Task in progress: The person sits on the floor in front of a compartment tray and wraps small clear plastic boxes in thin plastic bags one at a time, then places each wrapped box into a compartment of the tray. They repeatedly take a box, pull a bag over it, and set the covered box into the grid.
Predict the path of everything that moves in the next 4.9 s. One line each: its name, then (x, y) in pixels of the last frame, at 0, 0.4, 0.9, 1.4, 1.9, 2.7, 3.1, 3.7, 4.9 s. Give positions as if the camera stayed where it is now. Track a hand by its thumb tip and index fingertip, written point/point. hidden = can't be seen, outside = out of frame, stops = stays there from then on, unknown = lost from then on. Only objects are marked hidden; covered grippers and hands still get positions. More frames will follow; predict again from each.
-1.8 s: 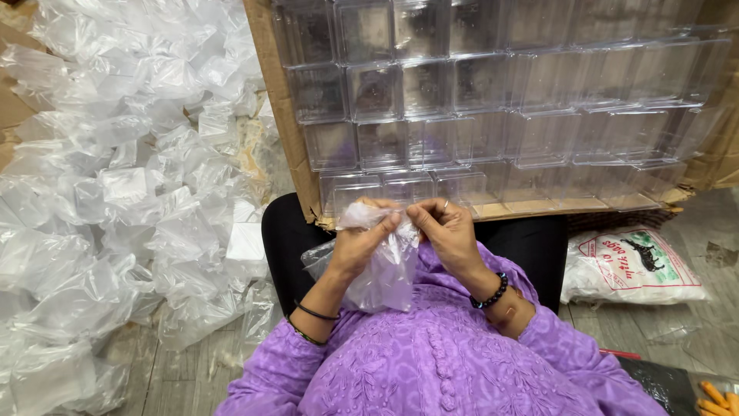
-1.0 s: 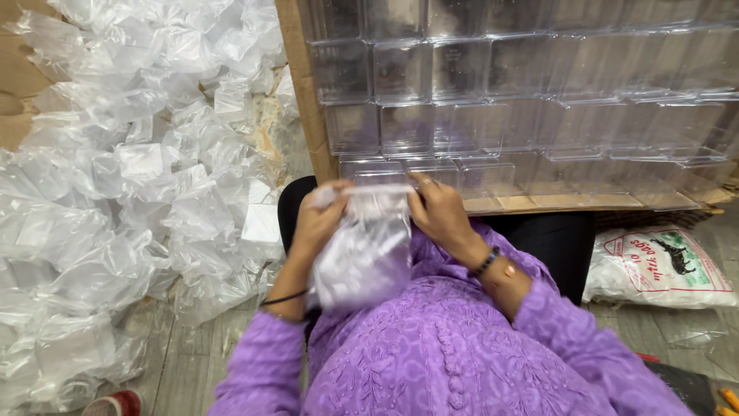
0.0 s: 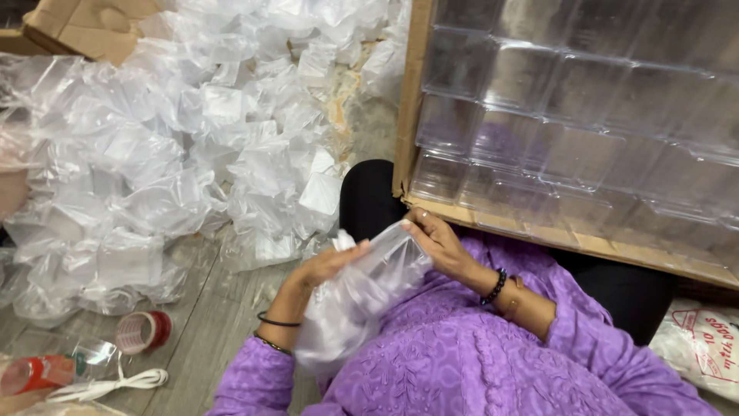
bunch of thin plastic bags: (333, 324) (347, 316) (360, 245) (413, 264) (413, 278) (432, 273) (428, 281) (321, 264) (427, 216)
clear plastic box: (387, 260) (340, 196) (313, 148) hidden hidden hidden hidden hidden hidden
thin clear plastic bag: (381, 266) (340, 202) (313, 150) hidden hidden hidden hidden hidden hidden
clear plastic box: (508, 202) (508, 202) (508, 202) (508, 202) (508, 202) (477, 231) (467, 242) (291, 164) hidden
thin clear plastic bag: hidden hidden hidden (438, 237) (452, 260) (462, 243) (452, 246) (288, 166) hidden
clear plastic box: (572, 217) (572, 217) (572, 217) (572, 217) (572, 217) (572, 217) (572, 217) (572, 217) (537, 207)
left hand: (360, 250)/(369, 256) (331, 211)/(353, 216) (329, 170)/(338, 168) (441, 204)/(433, 205) (435, 223)/(440, 240) (460, 209)/(474, 215) (451, 225)/(473, 232) (292, 182)/(304, 188) (518, 192)/(504, 196)
right hand: (406, 229)/(403, 234) (380, 257)/(381, 252) (411, 230)/(412, 216) (468, 211)/(462, 205) (494, 226)/(485, 235) (518, 225)/(513, 228) (508, 229)/(501, 233) (502, 211)/(515, 203) (590, 302)/(645, 278)

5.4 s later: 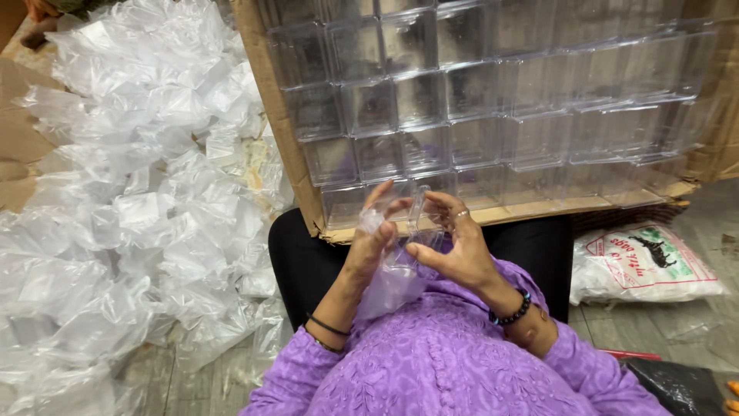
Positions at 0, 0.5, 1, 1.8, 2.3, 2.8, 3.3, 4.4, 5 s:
bunch of thin plastic bags: (387, 277) (373, 275) (378, 295) (372, 266) (397, 261) (400, 268) (405, 276) (407, 264) (418, 289)
clear plastic box: (402, 220) (402, 226) (411, 235) (409, 206) (428, 196) (428, 196) (428, 196) (434, 204) (427, 240)
clear plastic lid: (425, 220) (426, 225) (415, 228) (409, 200) (427, 190) (427, 190) (427, 190) (433, 199) (426, 234)
thin clear plastic bag: hidden hidden hidden hidden hidden (415, 235) (417, 247) (434, 210) (427, 249)
left hand: (388, 226)/(390, 180) (418, 258)/(403, 195) (390, 212)/(410, 205) (357, 202)/(389, 190) (390, 209)/(399, 207) (400, 211)/(400, 208) (409, 222)/(403, 220) (406, 194)/(409, 198) (404, 232)/(426, 235)
right hand: (409, 250)/(428, 194) (419, 267)/(436, 202) (422, 281)/(425, 202) (418, 231)/(429, 189) (412, 224)/(423, 238) (424, 212)/(419, 206) (432, 220)/(429, 213) (461, 188)/(459, 198) (446, 210)/(435, 207)

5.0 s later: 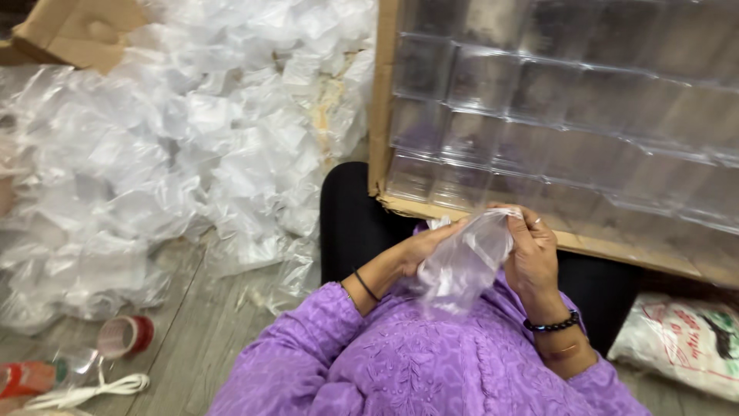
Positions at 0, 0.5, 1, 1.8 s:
bunch of thin plastic bags: (448, 283) (313, 231) (395, 188) (589, 87)
clear plastic box: (479, 240) (262, 146) hidden hidden
clear plastic lid: (483, 235) (263, 140) hidden hidden
thin clear plastic bag: (473, 248) (262, 150) hidden hidden
left hand: (456, 223)/(475, 234) (272, 159)/(275, 148) (219, 154)/(205, 171) outside
right hand: (511, 217)/(499, 210) (469, 222)/(472, 217) (480, 267)/(496, 247) (536, 328)/(584, 301)

